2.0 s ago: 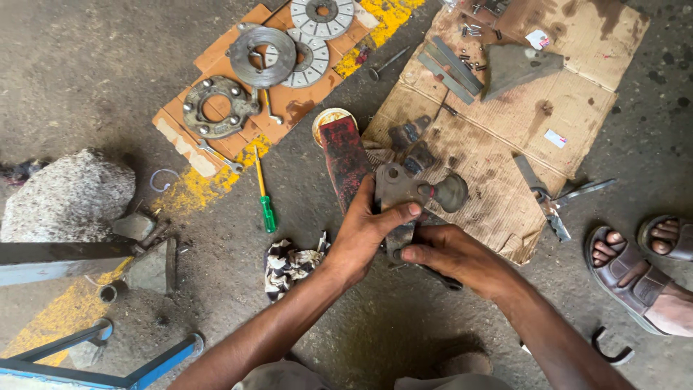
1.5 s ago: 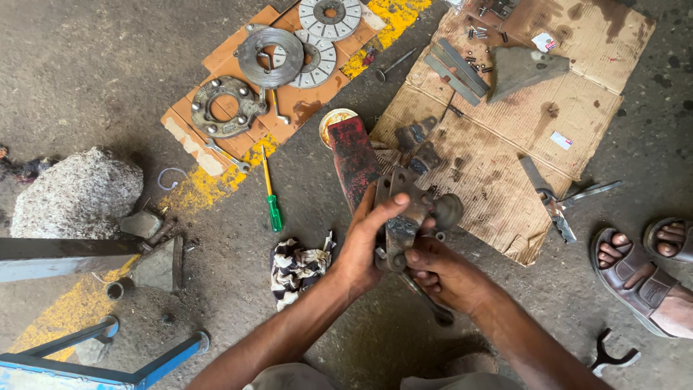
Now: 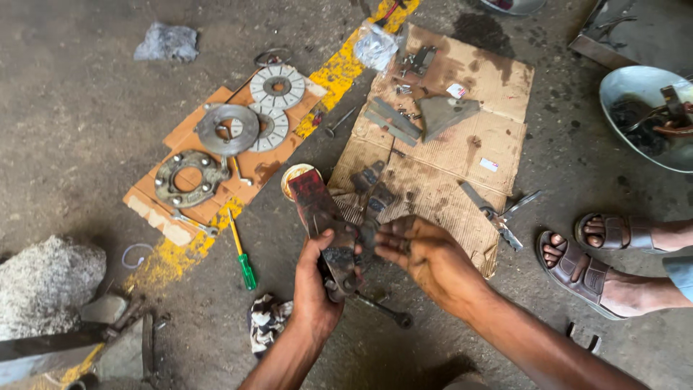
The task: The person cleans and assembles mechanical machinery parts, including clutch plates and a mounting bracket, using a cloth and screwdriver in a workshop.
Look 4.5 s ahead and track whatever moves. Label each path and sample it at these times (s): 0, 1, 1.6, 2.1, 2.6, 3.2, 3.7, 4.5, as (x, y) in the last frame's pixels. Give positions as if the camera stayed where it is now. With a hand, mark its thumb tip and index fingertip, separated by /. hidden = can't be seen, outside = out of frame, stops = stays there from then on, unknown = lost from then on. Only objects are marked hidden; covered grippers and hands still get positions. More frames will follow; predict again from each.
metal mounting bracket with lever: (341, 255) (334, 250) (337, 241) (332, 205) (320, 181) (309, 196) (317, 190) (317, 187)
left hand: (325, 234)/(342, 230) (316, 234)/(337, 229) (319, 218)/(333, 210) (327, 178)/(336, 180) (314, 166)/(318, 158) (303, 184)/(306, 177) (314, 183)/(314, 172) (311, 174)/(313, 164)
right hand: (407, 253)/(391, 230) (357, 285)/(349, 268) (386, 246)/(378, 220) (412, 187)/(413, 174) (381, 118)/(387, 102) (380, 109)/(381, 85) (381, 102)/(380, 91) (413, 189)/(416, 185)

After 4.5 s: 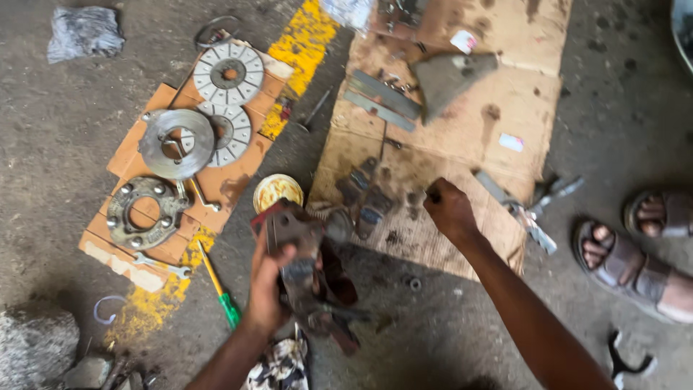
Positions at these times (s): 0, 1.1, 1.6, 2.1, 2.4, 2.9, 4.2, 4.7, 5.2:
metal mounting bracket with lever: (300, 260) (358, 297) (347, 330) (334, 337) (336, 330) (344, 327) (370, 343) (383, 351) (384, 340)
small metal cotter pin: (430, 195) (404, 331) (381, 355) (373, 357) (374, 355) (374, 348) (388, 366) hidden hidden
left hand: (288, 252)/(293, 220) (338, 274)/(360, 267) (322, 314)/(322, 287) (312, 325)/(294, 284) (312, 318)/(294, 279) (319, 314)/(302, 276) (352, 314)/(353, 288) (381, 327)/(387, 302) (392, 336)/(400, 317)
right hand: (429, 199)/(432, 194) (429, 327)/(433, 310) (396, 372)/(402, 361) (389, 366)/(398, 350) (390, 364)/(400, 351) (391, 366)/(388, 342) (400, 381)/(395, 353) (420, 380)/(408, 364) (421, 370)/(411, 357)

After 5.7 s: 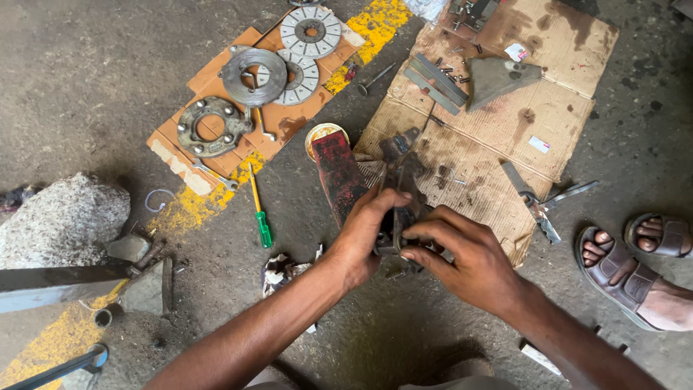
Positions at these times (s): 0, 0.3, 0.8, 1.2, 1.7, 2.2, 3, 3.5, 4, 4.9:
metal mounting bracket with lever: (398, 214) (402, 223) (406, 245) (400, 247) (392, 231) (390, 226) (392, 224) (393, 219) (391, 226) (392, 231)
small metal cotter pin: hidden hidden (389, 286) hidden hidden hidden (379, 262) hidden hidden hidden
small metal cotter pin: (459, 181) (459, 181) (459, 181) (459, 181) (459, 181) (459, 181) (459, 181) (451, 170) (427, 209) (413, 210)
left hand: (399, 199)/(405, 193) (396, 211)/(407, 210) (397, 244)/(413, 219) (397, 244)/(406, 227) (387, 228)/(394, 215) (387, 223)/(398, 212) (378, 216)/(402, 210) (382, 218)/(398, 203) (382, 212)/(394, 206) (390, 217)/(397, 205)
right hand: (407, 260)/(409, 239) (456, 217)/(453, 209) (445, 247)/(431, 239) (439, 233)/(432, 232) (432, 251)/(431, 237) (417, 228)/(417, 219) (469, 179)/(468, 174) (455, 179)/(458, 177) (436, 231)/(429, 220) (419, 229)/(415, 220)

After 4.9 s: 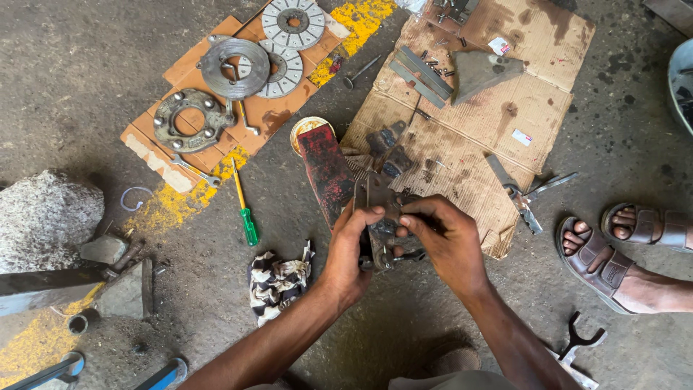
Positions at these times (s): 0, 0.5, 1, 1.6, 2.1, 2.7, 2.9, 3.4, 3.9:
metal mounting bracket with lever: (378, 225) (381, 222) (387, 227) (381, 231) (380, 246) (379, 244) (379, 246) (380, 246) (364, 316)
small metal cotter pin: (400, 206) (409, 209) (418, 212) (416, 219) (413, 233) (409, 234) (408, 238) (405, 242) hidden
left hand: (377, 212)/(384, 198) (379, 218)/(385, 206) (383, 227)/(395, 209) (372, 222)/(394, 218) (371, 215)/(402, 227) (368, 215)/(394, 230) (371, 219)/(395, 230) (388, 247)/(392, 233) (365, 293)/(369, 295)
right hand: (406, 222)/(402, 213) (406, 221)/(408, 197) (413, 234)/(413, 205) (418, 240)/(413, 211) (420, 247)/(406, 221) (412, 255)/(410, 224) (414, 259)/(411, 229) (417, 255)/(412, 222) (389, 302)/(384, 302)

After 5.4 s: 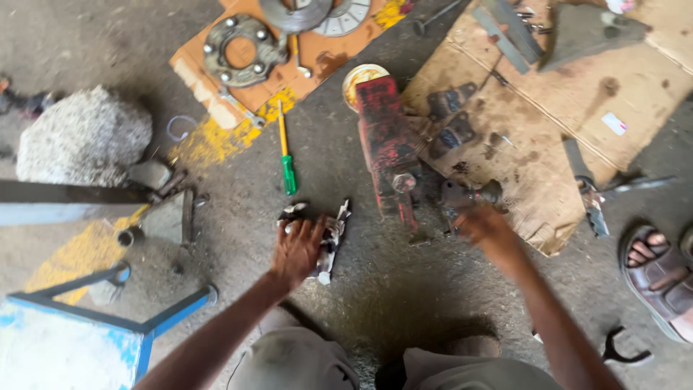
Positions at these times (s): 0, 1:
black and white patterned cloth: (314, 241) (360, 271)
left hand: (323, 247)/(326, 221) (336, 217)/(358, 222)
right hand: (460, 221)/(455, 223) (347, 262)/(349, 253)

